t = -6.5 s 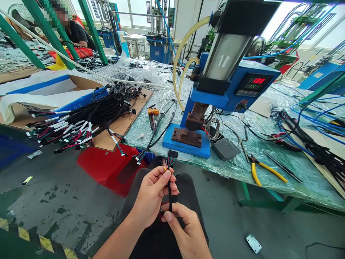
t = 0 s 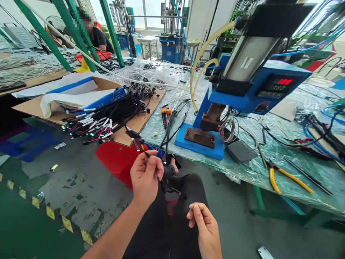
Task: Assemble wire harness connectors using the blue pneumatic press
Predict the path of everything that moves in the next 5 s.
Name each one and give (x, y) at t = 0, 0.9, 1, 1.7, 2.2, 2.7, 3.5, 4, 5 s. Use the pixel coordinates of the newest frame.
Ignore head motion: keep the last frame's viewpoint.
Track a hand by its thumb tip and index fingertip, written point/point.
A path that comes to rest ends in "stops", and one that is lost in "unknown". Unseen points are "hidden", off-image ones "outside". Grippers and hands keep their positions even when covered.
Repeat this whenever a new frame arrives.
black sleeved wire harness with connectors: (161, 176) (166, 179) (165, 179) (178, 176) (187, 182) (182, 188) (184, 185) (183, 188) (183, 189)
left hand: (154, 154)/(154, 153) (171, 154)/(172, 152) (167, 150)/(167, 148) (183, 175)/(185, 176) (193, 187)/(193, 185) (185, 175)/(187, 182) (191, 179)/(189, 180) (191, 177)/(189, 177) (189, 172)/(187, 176)
right hand: (194, 204)/(188, 210) (194, 202)/(188, 209) (194, 202)/(188, 208) (198, 191)/(194, 191) (194, 173)/(193, 177) (192, 172)/(192, 179) (193, 170)/(190, 174) (200, 168)/(197, 152) (197, 164)/(192, 162)

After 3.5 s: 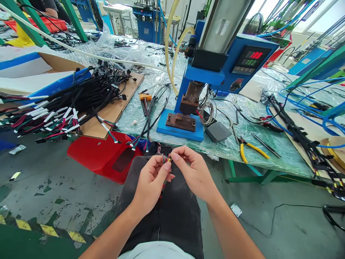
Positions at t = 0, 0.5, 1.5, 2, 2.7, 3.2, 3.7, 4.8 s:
black sleeved wire harness with connectors: (164, 169) (164, 173) (164, 173) (167, 168) (169, 165) (169, 165) (169, 164) (173, 156)
left hand: (171, 163)/(170, 164) (171, 160)/(170, 161) (170, 156)/(168, 161) (173, 160)/(170, 163) (173, 159)/(171, 163) (173, 160)/(172, 163) (175, 156)/(174, 159) (189, 120)/(186, 123)
right hand: (173, 153)/(171, 158) (179, 150)/(176, 135) (177, 147)/(173, 146) (173, 150)/(173, 157) (174, 149)/(173, 157) (174, 149)/(175, 155) (173, 146)/(176, 154) (194, 128)/(184, 120)

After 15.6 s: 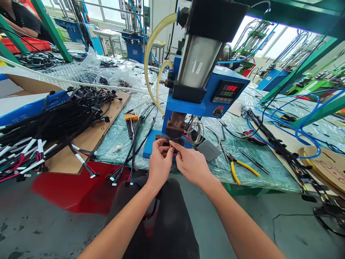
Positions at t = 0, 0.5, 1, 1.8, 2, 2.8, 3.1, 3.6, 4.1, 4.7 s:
black sleeved wire harness with connectors: (159, 191) (159, 188) (160, 180) (164, 178) stops
left hand: (174, 147)/(167, 140) (174, 148)/(167, 145) (173, 145)/(171, 147) (173, 145)/(174, 148) (172, 146)/(174, 147) stops
right hand: (179, 153)/(171, 142) (180, 154)/(171, 141) (180, 154)/(172, 142) (180, 152)/(171, 141) (180, 153)/(171, 141) (180, 151)/(171, 141) (181, 151)/(172, 141) (201, 152)/(195, 144) (199, 155)/(202, 145) (200, 156)/(203, 148)

